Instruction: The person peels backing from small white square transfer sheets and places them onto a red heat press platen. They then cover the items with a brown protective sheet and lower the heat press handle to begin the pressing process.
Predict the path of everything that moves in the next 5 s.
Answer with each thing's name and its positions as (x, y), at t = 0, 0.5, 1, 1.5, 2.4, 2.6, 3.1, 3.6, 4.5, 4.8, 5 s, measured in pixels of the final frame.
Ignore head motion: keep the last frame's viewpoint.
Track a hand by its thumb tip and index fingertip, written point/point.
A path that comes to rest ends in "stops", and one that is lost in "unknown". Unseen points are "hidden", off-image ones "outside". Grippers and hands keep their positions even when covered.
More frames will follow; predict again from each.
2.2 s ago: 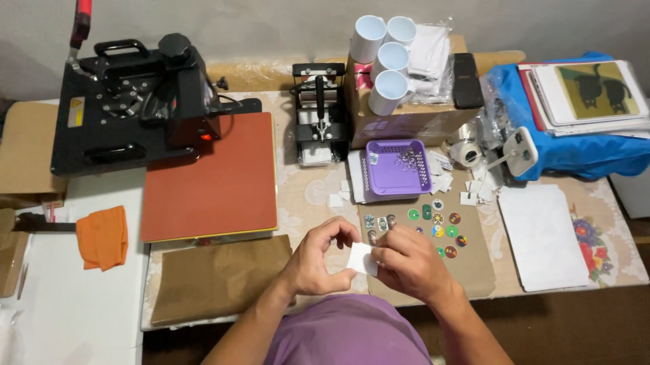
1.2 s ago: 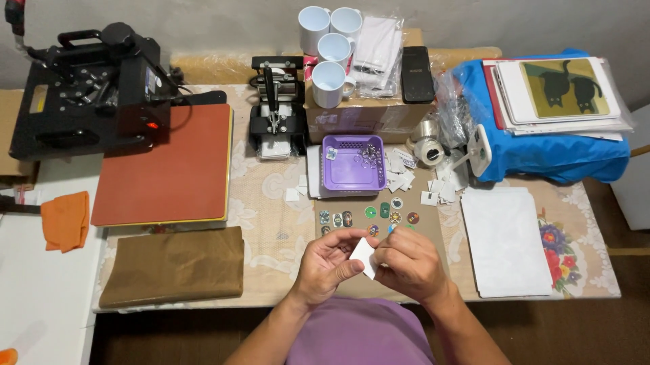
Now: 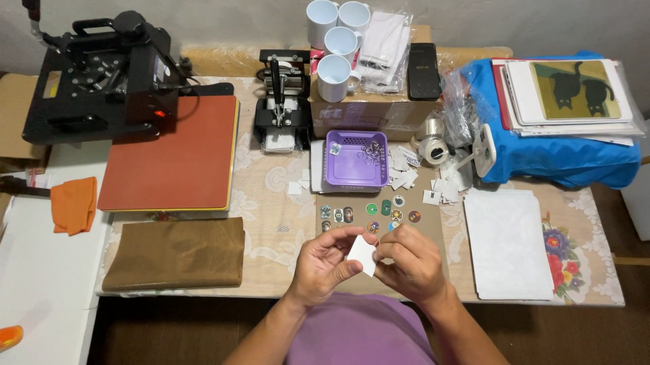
white folded transfer paper: (363, 254) (368, 252) (366, 251) (365, 249) (369, 239) (369, 238) (379, 241) (363, 228) (318, 260) (328, 259) (345, 256)
round black-and-white pendant: hidden hidden hidden hidden hidden hidden hidden (382, 246) (425, 234) stops
left hand: (362, 265)/(365, 232) (367, 262)/(369, 228) (367, 262)/(372, 226) (366, 258)/(371, 224) (354, 231)/(370, 222) (352, 230)/(367, 222) (389, 258)/(382, 220) (368, 241)/(359, 211) (319, 259)/(316, 246) (326, 258)/(326, 245) (343, 254)/(342, 240)
right hand: (369, 247)/(379, 256) (384, 243)/(395, 265) (379, 262)/(381, 257) (385, 248)/(387, 255) (388, 255)/(389, 257) (388, 254)/(386, 260) (407, 235)/(387, 219) (385, 248)/(380, 226) (421, 236)/(422, 226) (417, 239)/(428, 218) (411, 243)/(424, 228)

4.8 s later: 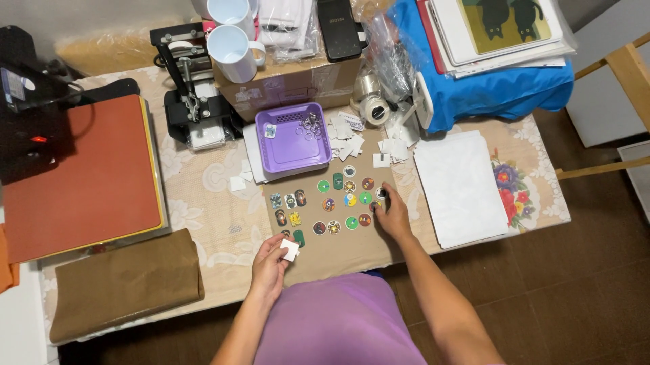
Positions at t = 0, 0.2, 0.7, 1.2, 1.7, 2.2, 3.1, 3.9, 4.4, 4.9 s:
white folded transfer paper: (289, 249) (306, 242) (339, 214) (352, 152) hidden hidden hidden hidden hidden hidden
small white transfer square: (238, 184) (238, 184) (238, 184) (238, 184) (238, 184) (238, 184) hidden (152, 231) (95, 202) (95, 200)
left hand: (286, 250)/(284, 236) (302, 242)/(300, 226) (327, 227)/(321, 212) (287, 261)/(292, 259) (245, 261)/(249, 262) (169, 279)/(175, 279) (186, 296)/(191, 294) (137, 241)/(143, 238) (94, 227)/(88, 227) (98, 198)/(86, 201)
right hand: (376, 205)/(383, 182) (370, 212)/(380, 194) (341, 212)/(349, 199) (350, 158)/(358, 153) (267, 240)/(265, 236) (217, 254)/(215, 252) (244, 199)/(235, 185) (141, 243)/(143, 215) (237, 207)/(258, 195) (231, 195)/(256, 184)

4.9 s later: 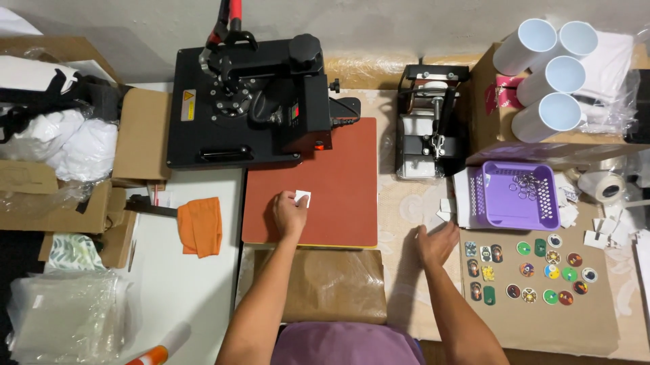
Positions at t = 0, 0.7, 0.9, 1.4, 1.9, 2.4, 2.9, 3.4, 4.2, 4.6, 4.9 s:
small white transfer square: (446, 205) (438, 211) (436, 213) (431, 217) (377, 191) (319, 167) stops
small white transfer square: (444, 215) (444, 215) (444, 215) (444, 215) (444, 215) (444, 215) (425, 222) (406, 205) (327, 194) stops
left hand: (307, 198)/(296, 198) (308, 201)/(295, 198) (307, 204)/(293, 199) (302, 224)/(291, 215) (304, 260)/(299, 254) (300, 267)/(296, 262) (303, 268)/(301, 265) (310, 278)/(308, 278) (307, 279)/(304, 281) (298, 271)/(294, 269) (258, 282)/(248, 279)
right hand: (421, 227)/(448, 223) (437, 221)/(442, 204) (440, 217)/(441, 202) (435, 229)/(432, 212) (375, 193)/(384, 183) (342, 177)/(354, 165) (418, 229)/(437, 217) (409, 208)/(413, 205) (337, 217)/(337, 214) (330, 208)/(332, 189) (338, 217)/(341, 195)

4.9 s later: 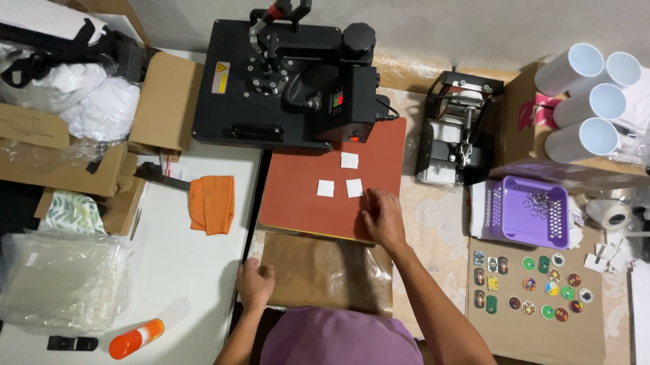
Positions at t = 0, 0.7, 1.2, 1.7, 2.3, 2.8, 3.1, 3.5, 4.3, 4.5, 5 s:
brown protective sheet: (325, 274) (332, 279) (342, 277) (377, 290) (344, 248) (344, 204) (344, 196) (336, 194) (338, 181) stops
left hand: (270, 267)/(260, 262) (275, 274)/(269, 274) (285, 270)/(287, 264) (332, 318)/(332, 315) (263, 204)/(264, 204) (262, 175)/(261, 176) (276, 183)/(268, 180) (265, 179)/(260, 171) (273, 170)/(264, 160) (276, 170)/(267, 162) (263, 143)/(256, 120)
right hand: (364, 211)/(371, 190) (356, 197)/(356, 173) (397, 275)/(410, 272) (406, 306)/(399, 300) (413, 231)/(412, 223) (419, 200)/(415, 194) (416, 178)/(414, 176) (402, 177)/(405, 174) (405, 182)/(412, 177) (405, 178)/(411, 173) (405, 195)/(416, 193)

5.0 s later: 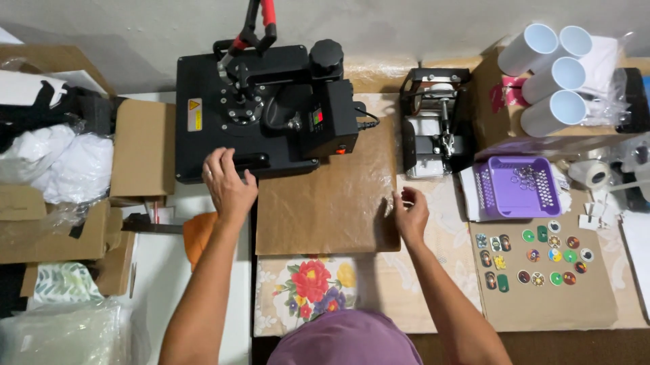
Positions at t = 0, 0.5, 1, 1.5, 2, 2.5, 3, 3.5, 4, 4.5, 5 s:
black heat press swing head with red lever: (244, 109) (241, 123) (309, 181) (329, 185) stops
left hand: (244, 172)/(233, 150) (260, 183)/(250, 172) (371, 228)/(360, 197) (281, 202)/(255, 186) (281, 216)/(262, 198) (297, 201)/(282, 181) (355, 94)/(330, 54) (363, 95)/(329, 85) (360, 105)/(325, 97) (357, 202)/(338, 212) (354, 246)/(342, 239)
right hand: (395, 193)/(404, 188) (390, 269)/(389, 267) (373, 234)/(381, 201) (386, 173)/(397, 148) (378, 131)/(379, 97) (377, 142)/(377, 113) (382, 172)/(399, 152) stops

